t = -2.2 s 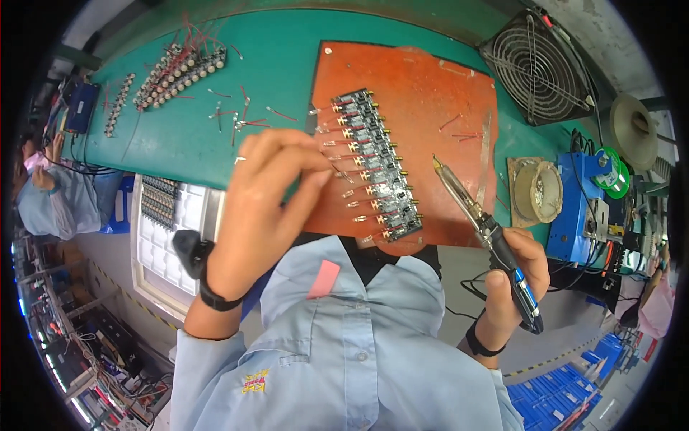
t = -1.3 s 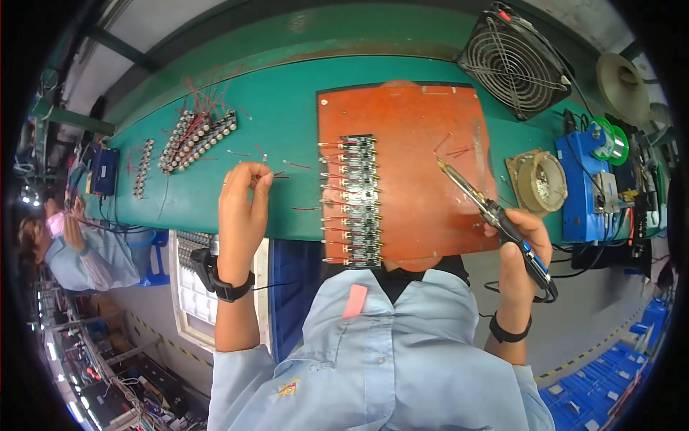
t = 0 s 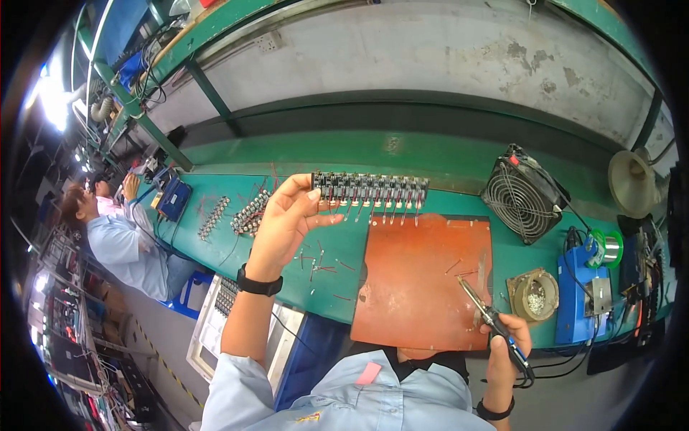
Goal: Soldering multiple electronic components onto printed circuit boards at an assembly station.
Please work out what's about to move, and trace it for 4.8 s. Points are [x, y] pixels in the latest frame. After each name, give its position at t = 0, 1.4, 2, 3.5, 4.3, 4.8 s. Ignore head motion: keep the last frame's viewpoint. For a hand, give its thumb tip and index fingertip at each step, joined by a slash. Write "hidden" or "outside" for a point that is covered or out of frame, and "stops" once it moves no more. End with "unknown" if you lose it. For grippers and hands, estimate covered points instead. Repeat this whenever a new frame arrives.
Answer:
black and blue soldering iron: [492, 320] [491, 322] [497, 320] [487, 305] [475, 306] [432, 303]
circuit board strip with a full row of wired LEDs: [369, 189] [374, 235] [392, 136] [424, 146] stops
black circuit board strip: hidden hidden hidden [187, 291] [410, 298] [401, 296]
left hand: [316, 189]/[322, 180] [327, 194]/[333, 188] [382, 148]/[379, 140] [194, 297]/[195, 294] [383, 268]/[383, 255] [344, 297]/[342, 294]
right hand: [496, 340]/[502, 316] [494, 340]/[498, 317] [495, 339]/[500, 317] [500, 320]/[497, 297] [480, 329]/[488, 301] [430, 327]/[445, 298]

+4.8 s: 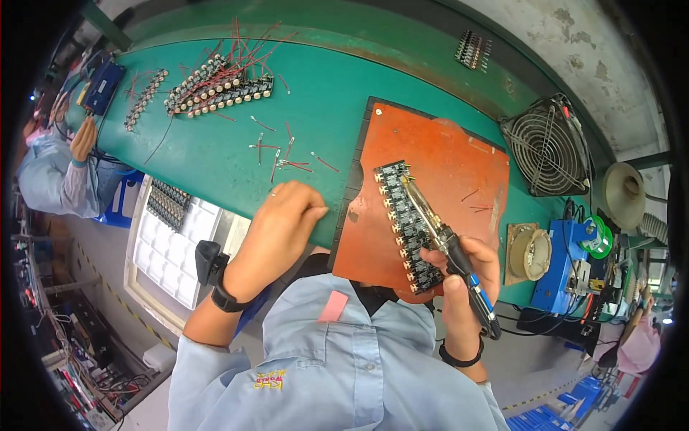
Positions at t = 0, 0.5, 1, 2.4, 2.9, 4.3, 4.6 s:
black and blue soldering iron: [450, 244] [473, 248] [449, 248] [472, 251] [481, 268] [462, 261] [459, 259]
black circuit board strip: [409, 226] [418, 224] [414, 219] [420, 225] [419, 253] [415, 249] [415, 249]
small LED with red and black leads: hidden [387, 259] [417, 279] hidden hidden hidden hidden
left hand: [321, 214]/[319, 208] [371, 243]/[367, 235] [403, 276]/[404, 266] [400, 179]/[396, 174] [399, 216]/[397, 212] [381, 210]/[382, 203] [381, 209]/[383, 204]
right hand: [450, 279]/[461, 238] [457, 290]/[481, 244] [426, 279]/[455, 239] [460, 276]/[481, 242] [476, 294]/[494, 254] [458, 300]/[478, 258] [454, 298]/[473, 256]

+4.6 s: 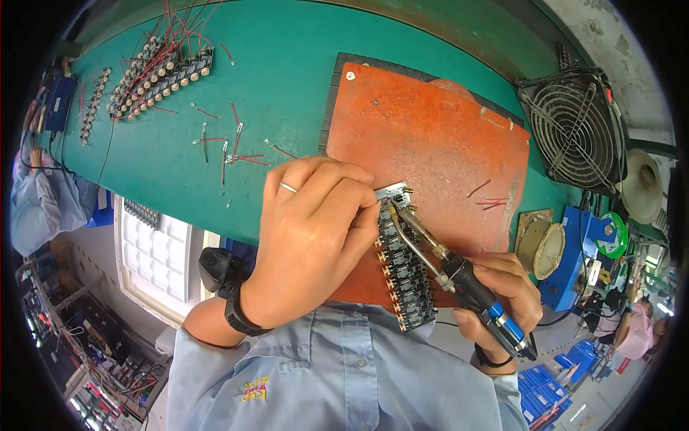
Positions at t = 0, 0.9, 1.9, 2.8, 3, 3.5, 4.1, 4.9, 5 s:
black and blue soldering iron: [459, 273] [494, 271] [491, 262] [489, 265] [493, 272] [470, 252] [474, 250] [470, 289] [464, 287]
small LED with red and black leads: [280, 149] [280, 149] [280, 149] [289, 155] [306, 165] [438, 294] [426, 291] hidden hidden
left hand: [360, 209]/[361, 207] [358, 207]/[363, 205] [361, 207]/[362, 202] [277, 150]/[273, 145] [292, 168]/[288, 169] [414, 295]/[424, 291] [402, 291]/[405, 288] [361, 221]/[365, 218] [362, 221]/[365, 219]
right hand: [449, 319]/[477, 271] [467, 321]/[509, 273] [481, 316]/[516, 264] [484, 310]/[507, 256] [482, 315]/[509, 261] [440, 289]/[468, 250] [451, 293]/[480, 248] [459, 333]/[489, 287] [454, 329]/[484, 285]

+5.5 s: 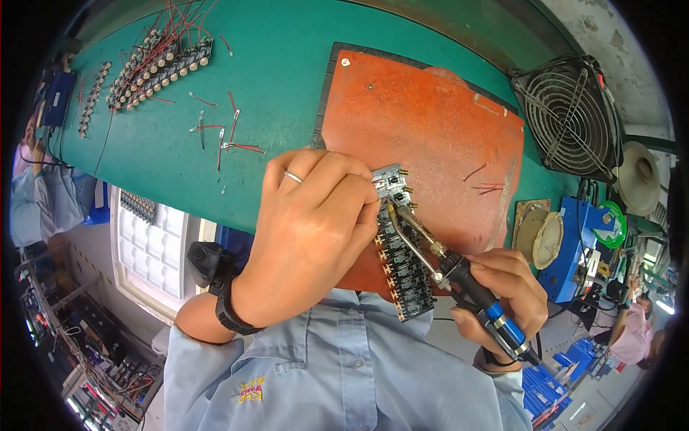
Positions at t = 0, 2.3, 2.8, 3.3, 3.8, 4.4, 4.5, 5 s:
black and blue soldering iron: [455, 272] [461, 264] [495, 263] [486, 261] [492, 255] [457, 243] [454, 242] [468, 248]
small LED with red and black leads: [247, 148] [247, 148] [247, 148] [252, 143] [323, 204] [424, 289] stops
left hand: [359, 205]/[362, 200] [362, 204]/[362, 200] [365, 204]/[366, 197] [236, 149]/[232, 147] [314, 236]/[315, 229] [403, 291]/[410, 283] [403, 290]/[408, 284] [398, 285]/[403, 282]
right hand: [448, 318]/[476, 269] [453, 305]/[483, 265] [486, 305]/[512, 261] [480, 298]/[503, 255] [467, 299]/[497, 250] [435, 284]/[464, 236] [434, 283]/[461, 238] [447, 287]/[476, 242]

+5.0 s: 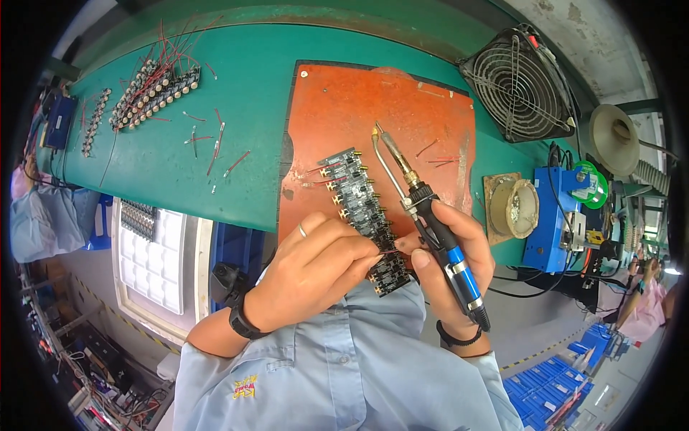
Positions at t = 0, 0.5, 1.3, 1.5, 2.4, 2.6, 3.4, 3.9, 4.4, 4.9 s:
black and blue soldering iron: [427, 212] [443, 211] [432, 248] [430, 247] [440, 248] [468, 248] [442, 257] [433, 252] [432, 252] [476, 244]
small LED with red and black leads: [390, 251] [362, 230] [347, 192] [347, 193] [322, 199] [317, 201] hidden hidden hidden hidden
left hand: [369, 258]/[370, 251] [344, 239]/[345, 232] [331, 205]/[330, 197] [332, 205]/[330, 198] [332, 202]/[331, 198] [325, 204]/[323, 200] [329, 203]/[329, 196] [330, 204]/[331, 198] unknown
right hand: [415, 253]/[433, 205] [428, 265]/[451, 207] [428, 289]/[449, 246] [427, 286]/[446, 242] [436, 296]/[460, 242] [455, 293]/[478, 247] [438, 296]/[457, 255] [430, 289]/[446, 245] [432, 297]/[454, 249] [470, 290]/[493, 245]

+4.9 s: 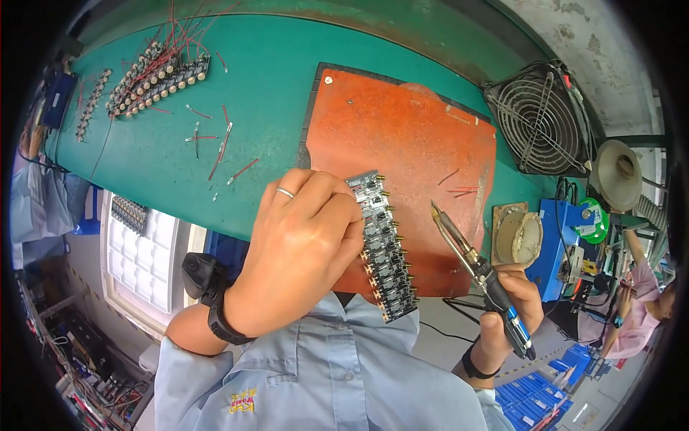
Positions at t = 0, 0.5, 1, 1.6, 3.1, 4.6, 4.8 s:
black and blue soldering iron: [486, 277] [477, 264] [468, 255] [452, 240] [473, 245] [440, 292] [465, 292]
small LED with red and black leads: [242, 171] [244, 168] [310, 215] [406, 279] [365, 249] hidden hidden
left hand: [348, 226]/[349, 220] [228, 179]/[224, 174] [304, 235]/[304, 230] [384, 280]/[388, 275] [353, 257]/[354, 252] [350, 240]/[351, 238] [352, 238]/[353, 236]
right hand: [476, 322]/[500, 278] [478, 308]/[493, 262] [463, 306]/[477, 257] [421, 287]/[450, 236] [456, 299]/[485, 247] [435, 333]/[460, 288] [449, 336]/[479, 291]

